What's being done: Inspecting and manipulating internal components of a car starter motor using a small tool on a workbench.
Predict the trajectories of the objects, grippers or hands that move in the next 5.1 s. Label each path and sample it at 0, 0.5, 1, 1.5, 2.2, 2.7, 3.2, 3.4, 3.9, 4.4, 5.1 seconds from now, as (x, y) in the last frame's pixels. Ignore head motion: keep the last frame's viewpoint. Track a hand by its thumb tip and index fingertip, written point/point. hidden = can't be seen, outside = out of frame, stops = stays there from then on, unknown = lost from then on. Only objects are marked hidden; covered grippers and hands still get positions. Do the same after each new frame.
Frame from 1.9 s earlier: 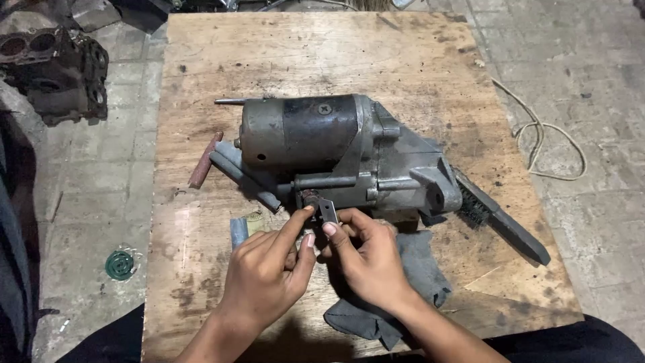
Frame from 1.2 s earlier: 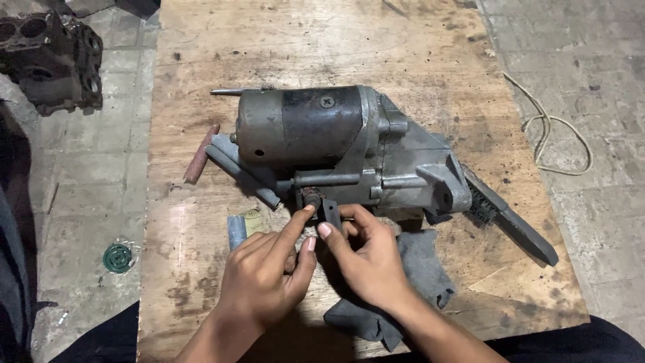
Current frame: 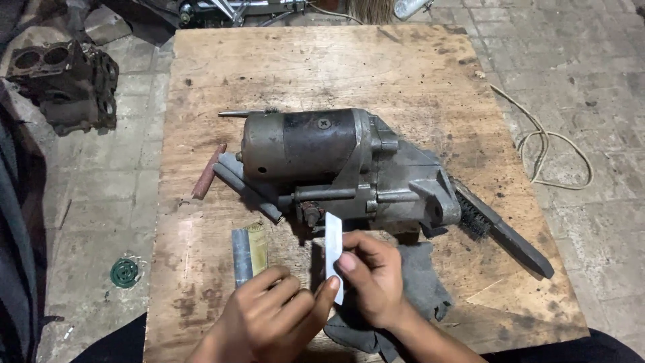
small metal cutter blade: (334, 252) (336, 229) (328, 225) (329, 225) (330, 222) stops
left hand: (328, 298)/(333, 282) (303, 258)/(306, 239) (304, 246)/(308, 213) (305, 248)/(317, 211) (310, 240)/(317, 208) (308, 237)/(315, 207) (308, 229)/(315, 206) stops
right hand: (343, 258)/(330, 254) (335, 239)/(335, 249) (328, 233)/(331, 247) (329, 236)/(334, 239) (331, 233)/(335, 236) (330, 231)/(326, 234) (332, 228)/(331, 234) (333, 228)/(330, 231) (334, 230)/(336, 235) stops

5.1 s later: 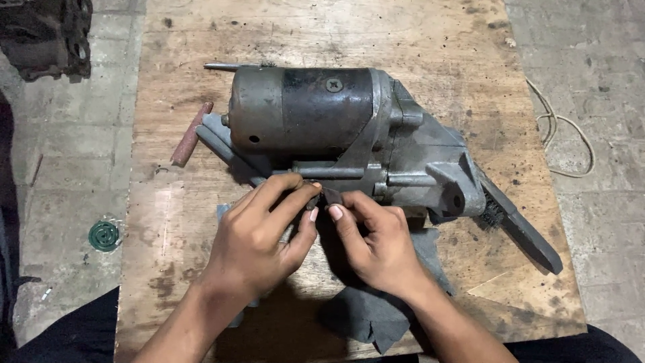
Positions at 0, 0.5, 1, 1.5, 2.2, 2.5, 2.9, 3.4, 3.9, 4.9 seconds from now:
right hand: (334, 211)/(334, 220) (333, 215)/(331, 223) (334, 215)/(338, 228) (330, 214)/(336, 227) (342, 212)/(343, 226) (334, 213)/(340, 230) (332, 214)/(339, 229) (332, 213)/(333, 223) (338, 212)/(344, 229) (339, 212)/(337, 219)

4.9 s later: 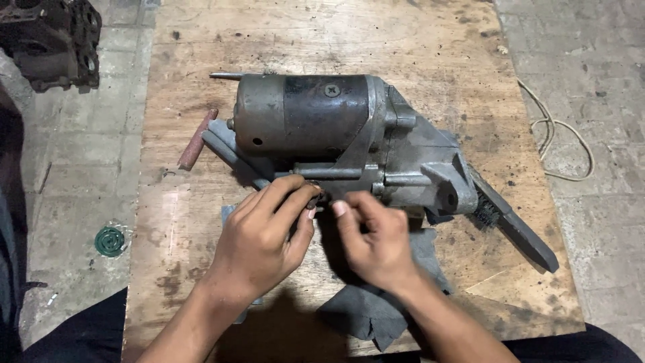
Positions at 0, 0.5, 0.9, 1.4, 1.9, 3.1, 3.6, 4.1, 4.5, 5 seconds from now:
small metal cutter blade: (337, 199) (332, 203) (327, 201) (327, 201) (328, 204) (329, 204) (326, 203) (326, 203) (326, 202) (355, 190)
right hand: (338, 211)/(336, 218) (331, 214)/(338, 229) (328, 211)/(340, 231) (328, 215)/(324, 214) (329, 214)/(339, 234) (329, 213)/(338, 235) (327, 212)/(335, 232) (326, 213)/(328, 222) (326, 213)/(325, 217) (352, 203)/(352, 199)

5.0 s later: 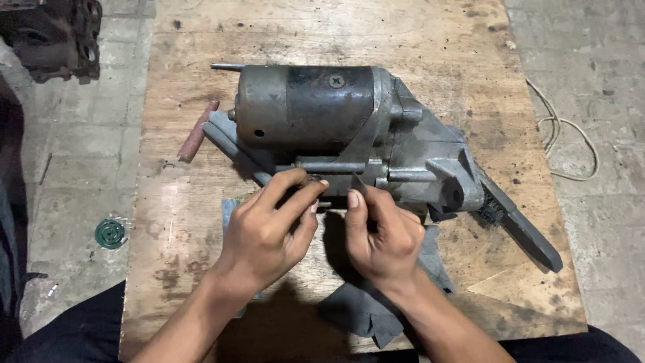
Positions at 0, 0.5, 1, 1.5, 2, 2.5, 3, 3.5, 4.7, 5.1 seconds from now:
small metal cutter blade: (358, 186) (331, 199) stops
right hand: (354, 198)/(355, 194) (331, 209)/(333, 216) (333, 206)/(336, 217) (333, 206)/(337, 218) (330, 206)/(334, 219) (334, 205)/(339, 221) (332, 206)/(339, 223) (332, 202)/(351, 227) (334, 203)/(355, 226) (328, 203)/(340, 221)

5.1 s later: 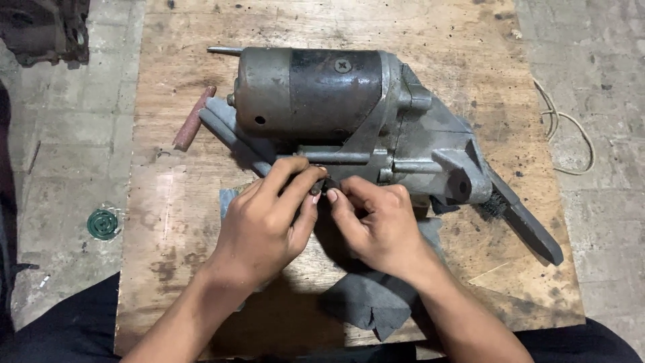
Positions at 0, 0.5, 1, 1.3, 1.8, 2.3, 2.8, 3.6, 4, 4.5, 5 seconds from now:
left hand: (309, 192)/(321, 171) (310, 193)/(322, 172) (308, 193)/(320, 172) (309, 193)/(321, 171) (307, 193)/(321, 170) (309, 194)/(321, 171) (307, 198)/(322, 175) (309, 195)/(322, 173) (307, 193)/(314, 171) (297, 184)/(307, 172) (294, 184)/(302, 171)
right hand: (331, 193)/(344, 211) (337, 192)/(353, 215) (333, 196)/(349, 216) (339, 193)/(355, 217) (333, 197)/(350, 215) (336, 195)/(347, 214) (331, 199)/(338, 209) (337, 194)/(344, 207) (332, 195)/(337, 206) (343, 186)/(343, 191) (344, 194)/(350, 197)

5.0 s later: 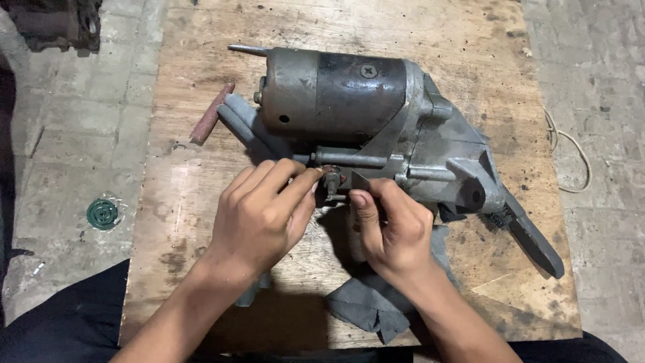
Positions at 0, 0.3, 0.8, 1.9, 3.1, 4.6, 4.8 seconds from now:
small metal cutter blade: (360, 183) (350, 175) (355, 172) (348, 165) (348, 164) (346, 172) (340, 174)
left hand: (311, 183)/(320, 171) (315, 189)/(323, 168) (319, 202)/(330, 174) (304, 182)/(314, 155) (313, 180)/(320, 170) (319, 184)/(332, 172) (312, 188)/(327, 174)
right hand: (360, 196)/(364, 200) (352, 190)/(356, 179) (382, 183)/(372, 167) (391, 184)/(362, 157) (389, 173)/(360, 159) (392, 185)/(357, 174) (382, 183)/(348, 175)

